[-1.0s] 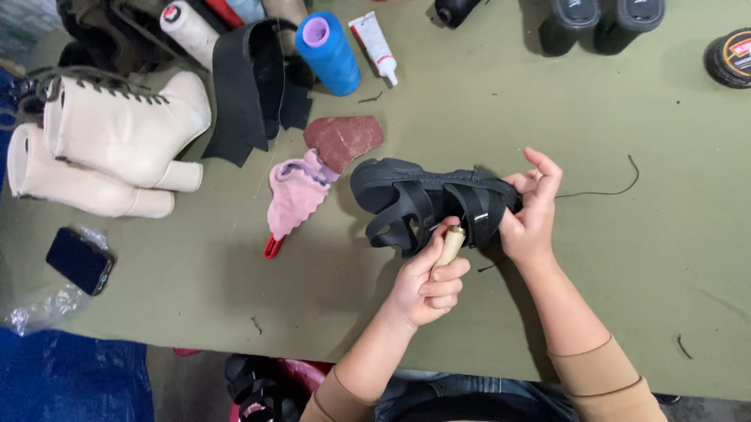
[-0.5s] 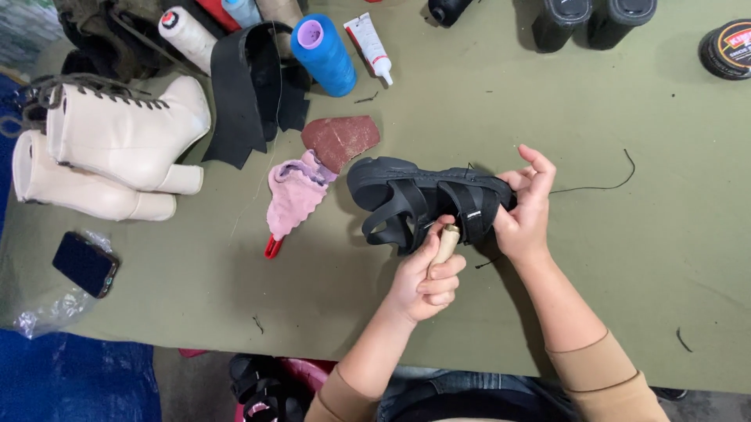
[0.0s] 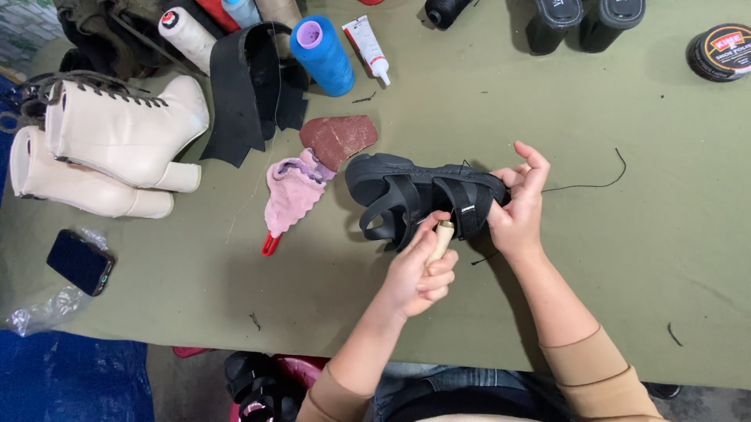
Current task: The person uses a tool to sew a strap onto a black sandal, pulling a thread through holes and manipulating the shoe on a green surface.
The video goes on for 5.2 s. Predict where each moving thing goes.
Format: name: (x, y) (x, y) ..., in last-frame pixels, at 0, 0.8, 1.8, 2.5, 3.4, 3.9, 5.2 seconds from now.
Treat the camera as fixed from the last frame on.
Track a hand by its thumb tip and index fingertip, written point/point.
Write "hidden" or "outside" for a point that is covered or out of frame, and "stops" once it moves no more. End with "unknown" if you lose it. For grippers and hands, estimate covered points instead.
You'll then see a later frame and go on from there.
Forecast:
wooden-handled sewing awl: (442, 236) (440, 239) (442, 243) (440, 235) (437, 240) (430, 256) (425, 255)
left hand: (435, 234)/(446, 214) (431, 236)/(444, 218) (439, 250)/(447, 229) (441, 241)/(446, 222) (422, 237)/(432, 216) (430, 268)/(437, 247) (426, 266)/(434, 243)
right hand: (481, 191)/(520, 148) (477, 187)/(542, 147) (477, 190)/(540, 152) (474, 191)/(491, 184) (480, 190)/(486, 186) (489, 186)/(491, 181) (478, 186)/(485, 187)

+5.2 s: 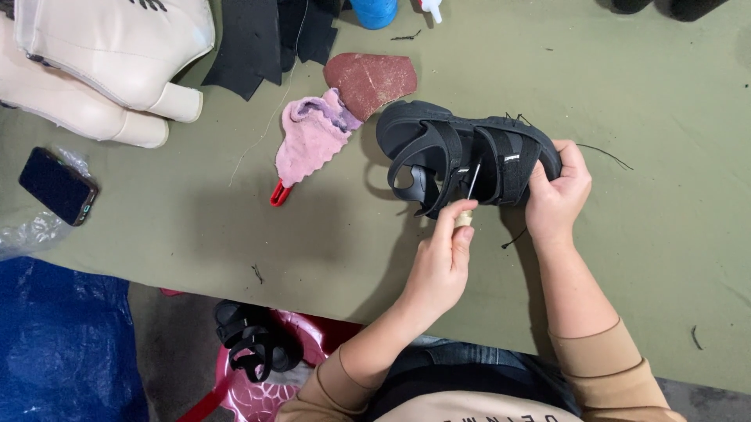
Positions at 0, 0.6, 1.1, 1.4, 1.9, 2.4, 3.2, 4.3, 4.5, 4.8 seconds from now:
black sandal: (466, 156) (465, 155) (464, 157) (465, 160) (463, 164) (459, 166) (470, 155) (458, 191) stops
wooden-handled sewing awl: (464, 219) (469, 219) (464, 214) (468, 216) (475, 224) (466, 233) (198, 261) (369, 136) stops
black sewing thread: (596, 149) (596, 149) (596, 149) (596, 149) (596, 149) (596, 149) (596, 149) (561, 171) (549, 198) (539, 213)
left hand: (465, 231)/(476, 207) (469, 229)/(481, 210) (462, 223)/(473, 203) (464, 222)/(480, 205) (470, 230)/(487, 214) (458, 238)/(477, 220) (236, 256)/(195, 204) (414, 140)/(410, 106) (412, 135)/(412, 106) (409, 139)/(409, 112)
right hand: (527, 149)/(534, 151) (526, 149)/(532, 152) (525, 150)/(531, 153) (525, 152)/(530, 153) (533, 153)/(535, 152) (529, 156)/(530, 156) (534, 158)/(538, 154) (524, 209)/(520, 188) (530, 204)/(531, 209) (539, 202)/(535, 182)

